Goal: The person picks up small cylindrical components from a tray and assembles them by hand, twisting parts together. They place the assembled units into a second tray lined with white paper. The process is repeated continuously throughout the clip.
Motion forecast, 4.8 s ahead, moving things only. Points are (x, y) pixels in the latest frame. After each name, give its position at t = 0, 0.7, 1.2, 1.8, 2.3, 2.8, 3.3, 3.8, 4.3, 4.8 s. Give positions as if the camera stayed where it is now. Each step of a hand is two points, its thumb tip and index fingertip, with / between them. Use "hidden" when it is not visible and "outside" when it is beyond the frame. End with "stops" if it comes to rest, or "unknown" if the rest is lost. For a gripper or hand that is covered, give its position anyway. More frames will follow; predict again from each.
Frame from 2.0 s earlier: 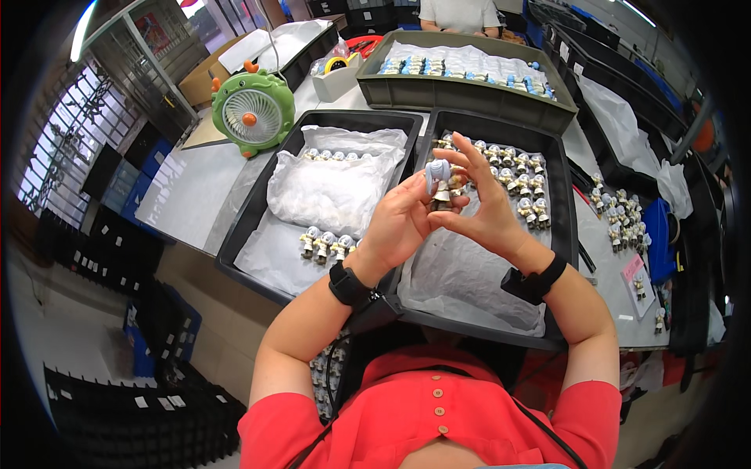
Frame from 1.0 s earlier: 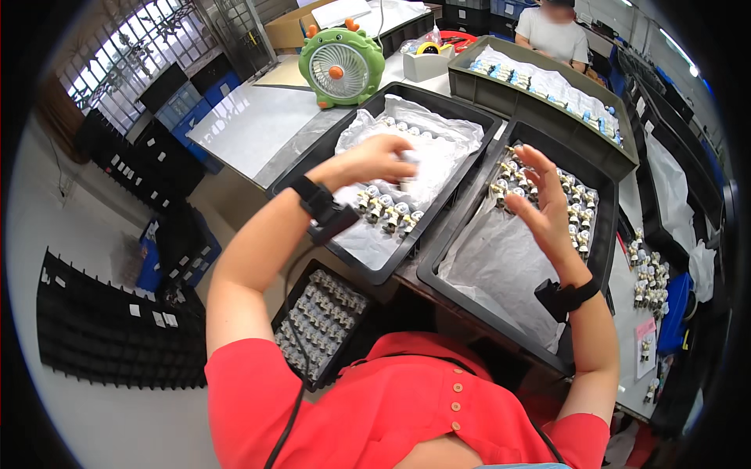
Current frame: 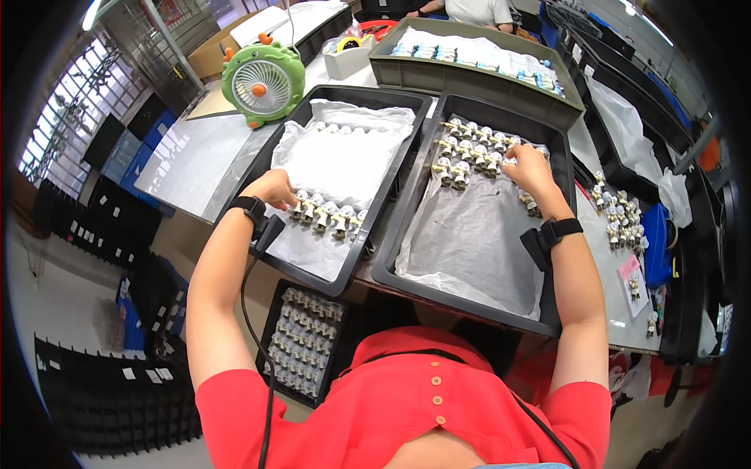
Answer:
small blue-haired figurine: (528, 202) (458, 155) (438, 149) (443, 152) (445, 152) (446, 154) (448, 153) (436, 167) (443, 161) (443, 161)
left hand: (295, 202)/(287, 199) (451, 182)/(448, 134) (444, 163)/(442, 130) (444, 155)/(447, 129) (429, 143)/(448, 131) (426, 140)/(449, 132) (434, 148)/(442, 136) (446, 160)/(454, 137) (437, 150)/(459, 137) (435, 150)/(457, 138)
right hand: (506, 167)/(510, 153) (464, 157)/(466, 123) (443, 194)/(448, 123) (445, 190)/(451, 129) (440, 196)/(449, 128) (447, 189)/(449, 130) (448, 183)/(456, 127) (439, 201)/(443, 139) (439, 198)/(456, 123) (436, 200)/(451, 129)

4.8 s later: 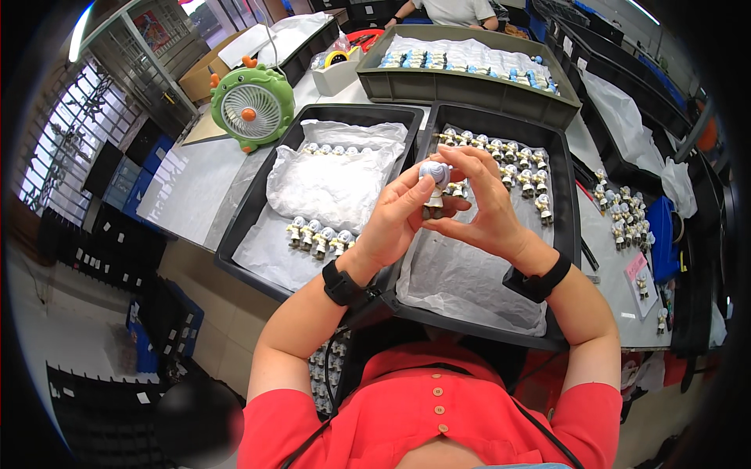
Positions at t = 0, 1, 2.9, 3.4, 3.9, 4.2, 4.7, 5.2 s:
small blue-haired figurine: (434, 188) (435, 189) (280, 229) (280, 229) (280, 229) hidden hidden hidden
small blue-haired figurine: (458, 189) (458, 189) (458, 189) (462, 196) (445, 170) (440, 156) (440, 151) (438, 149)
left hand: (426, 174)/(449, 157) (426, 170)/(453, 161) (285, 211)/(283, 197) (456, 191)/(457, 176) (434, 180)/(433, 162) (365, 129)/(360, 115) (313, 98)/(312, 90) (307, 105)/(301, 102)
right hand: (432, 223)/(442, 150) (433, 219)/(440, 149) (480, 170)/(484, 146) (463, 205)/(458, 177) (454, 186)/(461, 134) (452, 186)/(459, 133) (462, 194)/(470, 143) (461, 196)/(468, 143)

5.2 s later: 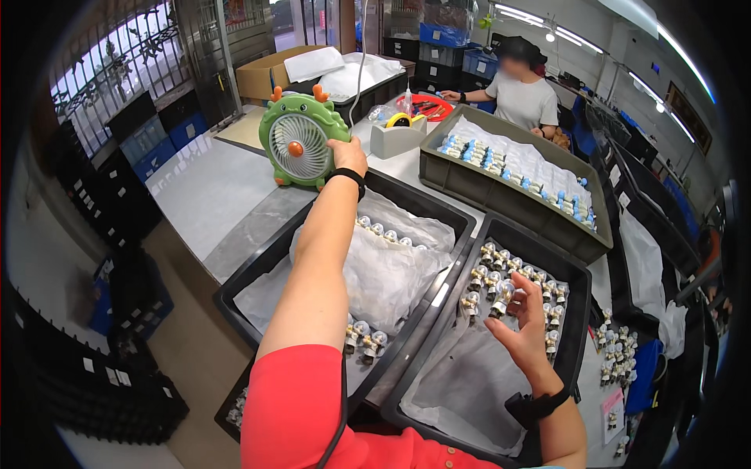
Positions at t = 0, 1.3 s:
left hand: (358, 161)/(352, 154) (479, 246)/(488, 221)

